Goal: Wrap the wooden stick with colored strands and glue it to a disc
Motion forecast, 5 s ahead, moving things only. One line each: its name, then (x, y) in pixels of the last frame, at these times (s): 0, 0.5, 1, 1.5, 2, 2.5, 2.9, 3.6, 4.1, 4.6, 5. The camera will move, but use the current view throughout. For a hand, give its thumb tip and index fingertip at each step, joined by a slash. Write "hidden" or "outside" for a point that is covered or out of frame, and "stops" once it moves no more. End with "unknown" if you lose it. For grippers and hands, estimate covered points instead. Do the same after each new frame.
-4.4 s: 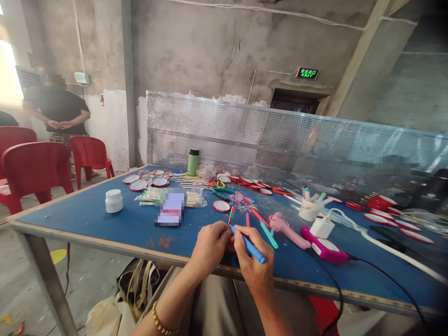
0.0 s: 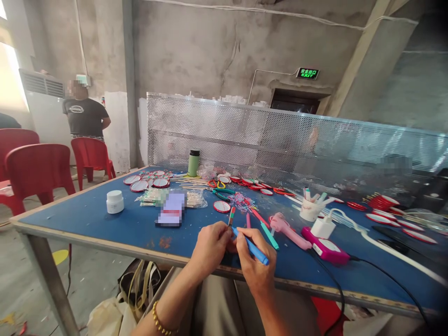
blue marker pen: (251, 246) (249, 246) (248, 246) (252, 247) (250, 247) (250, 247) (251, 247) (249, 246) (253, 250) (264, 251) (252, 246)
left hand: (230, 232)/(230, 243) (229, 232)/(229, 243) (229, 232)/(228, 244) (230, 232)/(231, 242) (230, 232)/(230, 243) (231, 231)/(230, 243) (231, 231)/(231, 243) (231, 231)/(230, 242) (233, 225)/(231, 231) (228, 230)/(229, 233) (236, 231)/(232, 241)
right hand: (241, 234)/(236, 234) (240, 234)/(235, 235) (239, 234)/(235, 235) (242, 233)/(237, 235) (240, 234)/(236, 235) (241, 234)/(237, 236) (240, 234)/(236, 235) (240, 234)/(236, 235) (243, 236)/(238, 236) (251, 237)/(245, 234) (240, 234)/(236, 232)

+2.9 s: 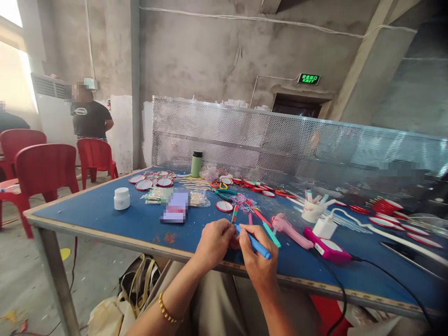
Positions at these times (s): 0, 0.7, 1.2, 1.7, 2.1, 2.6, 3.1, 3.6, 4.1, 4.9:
blue marker pen: (253, 242) (252, 241) (255, 245) (266, 245) (254, 240) (259, 247) (252, 242) (253, 246) stops
left hand: (234, 228)/(233, 239) (234, 228)/(233, 239) (235, 222)/(234, 228) (231, 225)/(232, 229) (239, 227)/(235, 237) (235, 231)/(234, 240) stops
right hand: (243, 229)/(238, 231) (243, 230)/(239, 231) (246, 231)/(241, 231) (253, 232)/(248, 230) (243, 229)/(238, 228) (247, 232)/(242, 230) (243, 230)/(238, 231) stops

